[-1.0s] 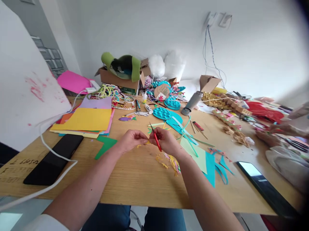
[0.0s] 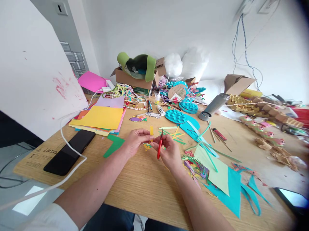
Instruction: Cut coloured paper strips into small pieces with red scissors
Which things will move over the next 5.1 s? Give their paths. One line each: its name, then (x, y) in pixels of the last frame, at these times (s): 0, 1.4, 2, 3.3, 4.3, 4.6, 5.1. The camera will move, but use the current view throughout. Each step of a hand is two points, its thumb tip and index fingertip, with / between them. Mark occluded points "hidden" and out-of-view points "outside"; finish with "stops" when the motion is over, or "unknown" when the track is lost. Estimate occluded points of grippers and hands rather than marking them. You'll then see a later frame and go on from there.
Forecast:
red-handled scissors: (160, 146) (160, 148) (163, 148) (155, 152) stops
yellow paper strip: (152, 132) (152, 131) (156, 136) (145, 127) stops
left hand: (155, 138)/(152, 136) (150, 134)/(146, 133) (156, 139)/(154, 139) (147, 130)/(146, 130) stops
right hand: (152, 142)/(157, 141) (151, 143)/(153, 151) (154, 141)/(155, 148) (146, 146)/(150, 155) stops

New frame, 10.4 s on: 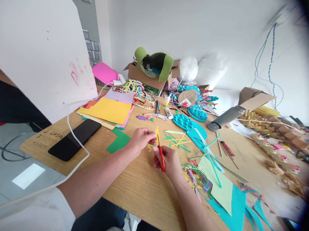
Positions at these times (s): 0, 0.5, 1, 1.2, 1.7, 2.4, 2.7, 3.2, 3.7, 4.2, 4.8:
left hand: (158, 135)/(157, 137) (158, 134)/(156, 136) (158, 135)/(156, 137) (158, 134)/(156, 136) (158, 135)/(156, 137) (158, 136)/(157, 137) (158, 136)/(157, 137) (159, 136)/(157, 138) (162, 138)/(163, 140) stops

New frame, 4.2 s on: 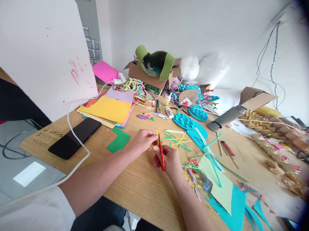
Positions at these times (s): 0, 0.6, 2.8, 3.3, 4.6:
left hand: (159, 137)/(163, 141) (160, 137)/(163, 141) (159, 137)/(158, 144) (159, 138)/(156, 146) (158, 138)/(154, 145)

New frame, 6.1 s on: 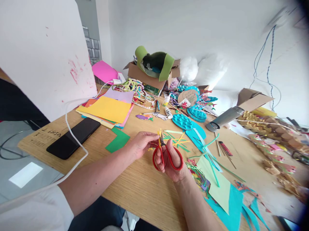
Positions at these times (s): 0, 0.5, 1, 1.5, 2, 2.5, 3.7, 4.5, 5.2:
red-handled scissors: (165, 154) (164, 156) (178, 148) (176, 148) (175, 148) (184, 148) (186, 211) (185, 211) (214, 225)
yellow paper strip: (160, 138) (155, 133) (159, 144) (161, 150) (161, 151) (157, 149) (166, 181) (165, 182) (156, 133)
left hand: (162, 137)/(162, 141) (154, 131)/(157, 131) (164, 141)/(162, 143) (167, 149)/(165, 151) (167, 148)/(163, 152) (162, 147)/(161, 149) (177, 184)/(172, 185) (177, 186)/(174, 188) (159, 135)/(157, 137)
right hand: (169, 138)/(158, 156) (162, 144)/(155, 161) (166, 141)/(167, 143) (164, 142)/(167, 143) (163, 142)/(168, 144) (178, 135)/(172, 141) (170, 192)/(174, 210) (168, 195)/(177, 211) (203, 201)/(198, 215)

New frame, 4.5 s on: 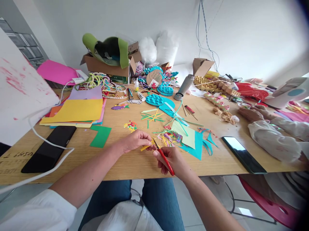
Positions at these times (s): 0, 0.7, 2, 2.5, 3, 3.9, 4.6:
red-handled scissors: (164, 158) (181, 156) (193, 160) stops
yellow paper strip: (146, 147) (130, 115) hidden hidden hidden hidden hidden
left hand: (154, 145)/(153, 148) (133, 116)/(133, 118) (151, 113)/(151, 112) (148, 118)/(148, 120) (148, 119)/(148, 120) stops
right hand: (150, 154)/(160, 161) (173, 146)/(173, 157) (186, 150)/(184, 161) stops

